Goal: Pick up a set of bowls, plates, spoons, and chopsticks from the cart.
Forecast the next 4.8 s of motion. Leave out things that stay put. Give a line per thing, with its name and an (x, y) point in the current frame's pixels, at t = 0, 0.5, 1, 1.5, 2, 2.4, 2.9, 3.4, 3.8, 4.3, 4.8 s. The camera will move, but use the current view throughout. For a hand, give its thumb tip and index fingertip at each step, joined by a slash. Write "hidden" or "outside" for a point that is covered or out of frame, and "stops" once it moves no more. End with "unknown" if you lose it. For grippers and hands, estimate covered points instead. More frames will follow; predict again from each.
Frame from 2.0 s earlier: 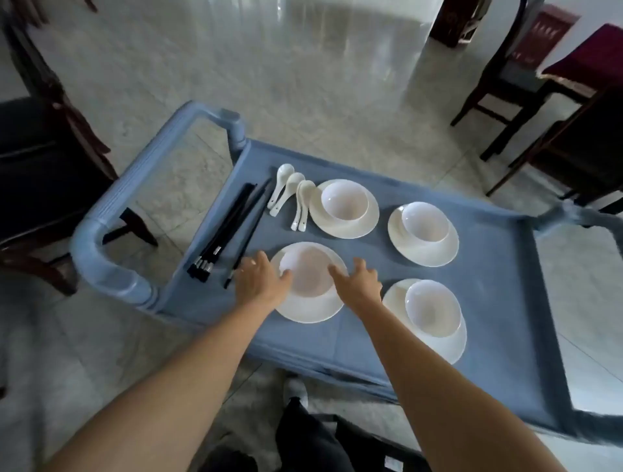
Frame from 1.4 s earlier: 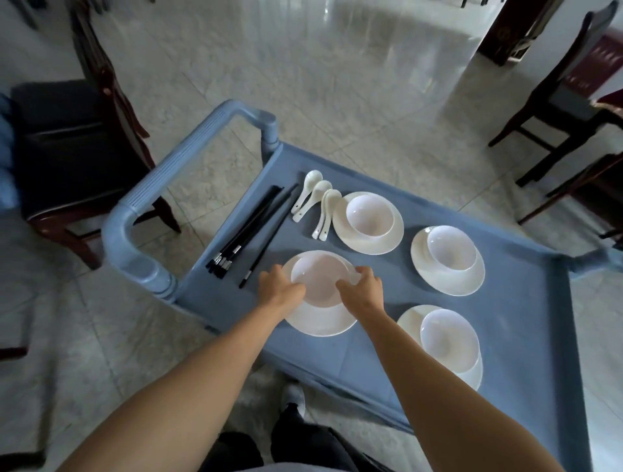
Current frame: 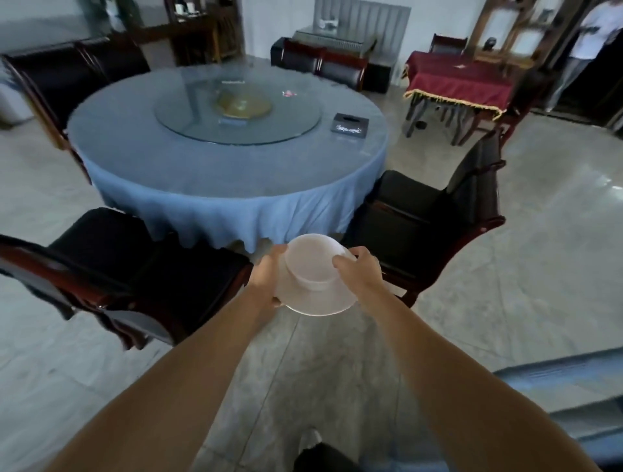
white bowl: (314, 260) (340, 243) (458, 294) (612, 384) (610, 439) (610, 450) (596, 434) (582, 419) (562, 408) (555, 423) (560, 411)
white plate: (314, 279) (343, 263) (456, 319) (620, 422) outside outside outside (599, 463) (580, 451) (573, 464) (575, 449)
left hand: (290, 248)/(294, 255) (317, 236)/(322, 238) (433, 279)/(429, 281) (575, 361)/(564, 360) (572, 420)/(579, 410) (574, 423)/(588, 427) (576, 427)/(575, 411) (572, 426)/(558, 401) (549, 405)/(539, 395) (541, 422)/(530, 401) (538, 416)/(547, 403)
right hand: (334, 258)/(348, 250) (367, 224)/(375, 231) (513, 297)/(503, 307) outside outside outside outside outside outside outside outside

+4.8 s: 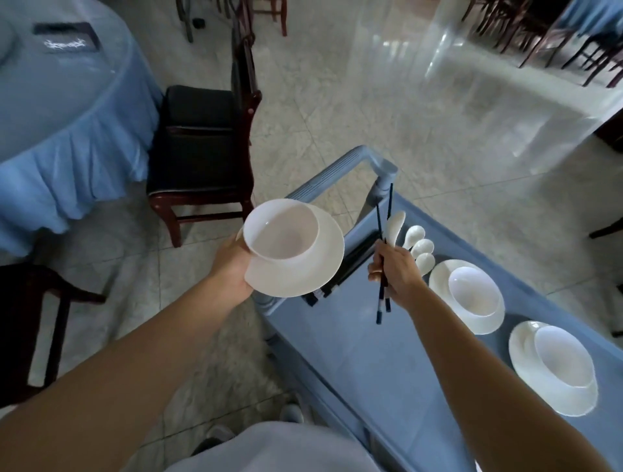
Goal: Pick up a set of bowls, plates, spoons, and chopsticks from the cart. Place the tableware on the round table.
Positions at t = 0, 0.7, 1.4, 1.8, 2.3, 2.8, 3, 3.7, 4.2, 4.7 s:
white bowl: (280, 230) (152, 219) outside outside outside outside outside outside outside outside
white plate: (291, 250) (157, 235) outside outside outside outside outside stops
white soup spoon: (393, 234) (213, 184) (8, 112) outside outside outside outside outside outside outside
pair of black chopsticks: (385, 257) (237, 217) (58, 148) outside outside outside outside outside outside outside
left hand: (270, 243)/(271, 229) (124, 224)/(120, 222) outside outside outside outside outside outside outside outside
right hand: (375, 244)/(375, 258) (199, 209)/(210, 207) (7, 142)/(7, 138) outside outside outside outside outside outside outside

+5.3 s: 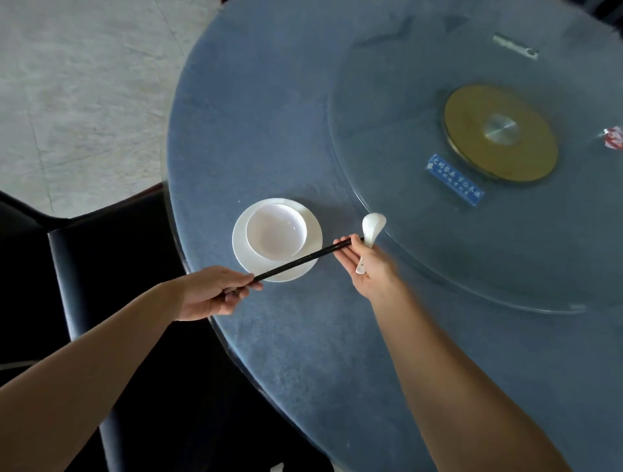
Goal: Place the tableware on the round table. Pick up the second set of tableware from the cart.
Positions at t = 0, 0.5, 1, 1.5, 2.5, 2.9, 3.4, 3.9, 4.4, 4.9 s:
white soup spoon: (370, 237) (362, 246) (379, 240) (285, 233) (277, 241) (277, 241) hidden hidden hidden hidden
left hand: (254, 278)/(259, 292) (240, 278)/(244, 275) (237, 277)/(238, 274) (238, 277)/(239, 273) (209, 273)/(205, 274) (343, 393)/(337, 373) outside unknown
right hand: (349, 237)/(346, 238) (343, 245)/(339, 247) (368, 246)/(358, 253) (297, 242)/(300, 254) (324, 259)/(314, 288) (409, 428)/(402, 443) outside unknown

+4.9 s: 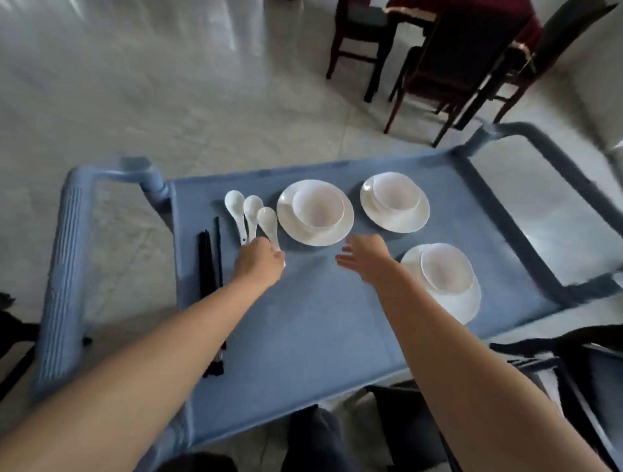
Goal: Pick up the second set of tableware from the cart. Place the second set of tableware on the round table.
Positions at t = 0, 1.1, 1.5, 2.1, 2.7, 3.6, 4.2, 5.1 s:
white bowl: (318, 206) (317, 208) (316, 208) (317, 208) (319, 226) outside outside outside
white plate: (315, 213) (316, 213) (316, 214) (316, 214) (312, 226) outside outside outside
white soup spoon: (271, 230) (246, 231) (212, 248) (224, 258) (225, 235) outside hidden hidden
pair of black chopsticks: (218, 287) (218, 287) (218, 287) (235, 308) (236, 291) outside hidden hidden
left hand: (275, 252)/(272, 265) (251, 237)/(252, 264) (226, 268)/(210, 272) (234, 283)/(227, 296) (234, 249)/(242, 266) outside unknown
right hand: (346, 244)/(340, 249) (339, 240)/(335, 232) (338, 240)/(333, 232) (339, 239)/(334, 230) (339, 248)/(335, 241) (56, 320)/(14, 329) outside outside

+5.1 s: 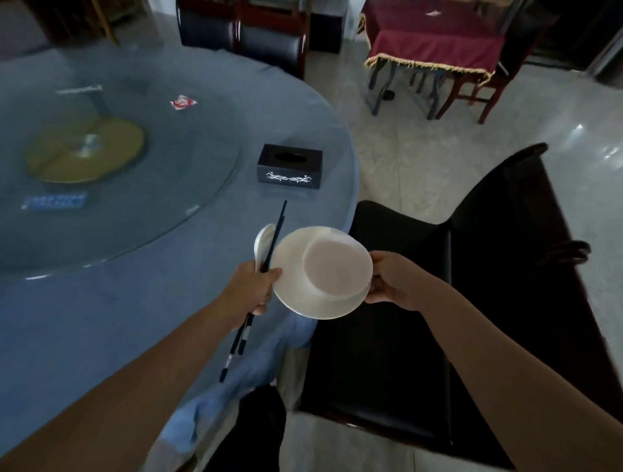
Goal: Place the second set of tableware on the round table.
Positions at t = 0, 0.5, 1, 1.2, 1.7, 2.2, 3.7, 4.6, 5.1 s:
white bowl: (337, 265) (307, 205) (296, 219) (296, 219) (286, 225) (294, 208) stops
white plate: (320, 272) (295, 203) (290, 220) stops
white soup spoon: (262, 249) (257, 198) (259, 234) (258, 233) (250, 226) (265, 206) (234, 158) (245, 163) (257, 177)
pair of black chopsticks: (256, 291) (259, 222) (275, 253) (274, 252) (266, 248) (277, 228) (269, 183) (280, 204) (321, 193)
left hand: (278, 272)/(267, 276) (272, 211)/(269, 214) (277, 239)/(277, 242) (276, 238)/(277, 241) (266, 230)/(269, 235) (285, 214)/(282, 222) (250, 153)/(275, 170) (263, 159)/(289, 176) (274, 174)/(293, 181)
right hand: (365, 274)/(350, 263) (319, 195)/(311, 190) (311, 199)/(306, 197) (308, 195)/(305, 194) (300, 196)/(305, 197) (315, 190)/(314, 197) (287, 223)/(287, 232) (279, 230)/(279, 233) (327, 206)/(328, 208)

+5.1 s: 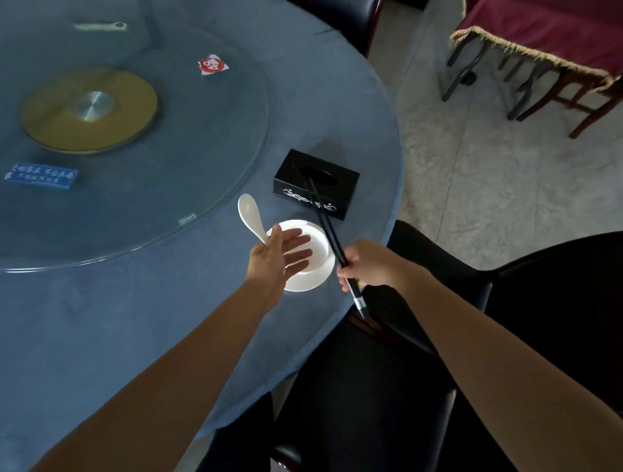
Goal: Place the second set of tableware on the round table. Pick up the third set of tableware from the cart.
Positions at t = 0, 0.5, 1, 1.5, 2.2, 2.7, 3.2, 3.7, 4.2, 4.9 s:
white bowl: (306, 249) (306, 249) (306, 249) (306, 249) (306, 249) (306, 249) (303, 247) (304, 249) (303, 247) (295, 276)
white soup spoon: (255, 224) (239, 225) (236, 226) (240, 232) (309, 247) (316, 254) (301, 232) (306, 232) (309, 230) (303, 269)
pair of black chopsticks: (338, 250) (334, 242) (328, 240) (323, 237) stops
left hand: (278, 225)/(303, 236) (256, 232)/(274, 248) (254, 235)/(271, 251) (257, 240)/(274, 258) (332, 264)/(331, 294) (341, 283)/(345, 287) (292, 247)/(293, 254) (287, 268)/(286, 257) (286, 265)/(287, 253) (382, 430)/(378, 417)
right hand: (340, 272)/(341, 274) (343, 256)/(343, 257) (335, 254)/(340, 250) (340, 242)/(340, 239) (306, 241)/(305, 245) (317, 271)/(315, 261) (312, 234)/(315, 225) (328, 223)/(325, 219) (331, 223)/(329, 213) (411, 445)/(408, 433)

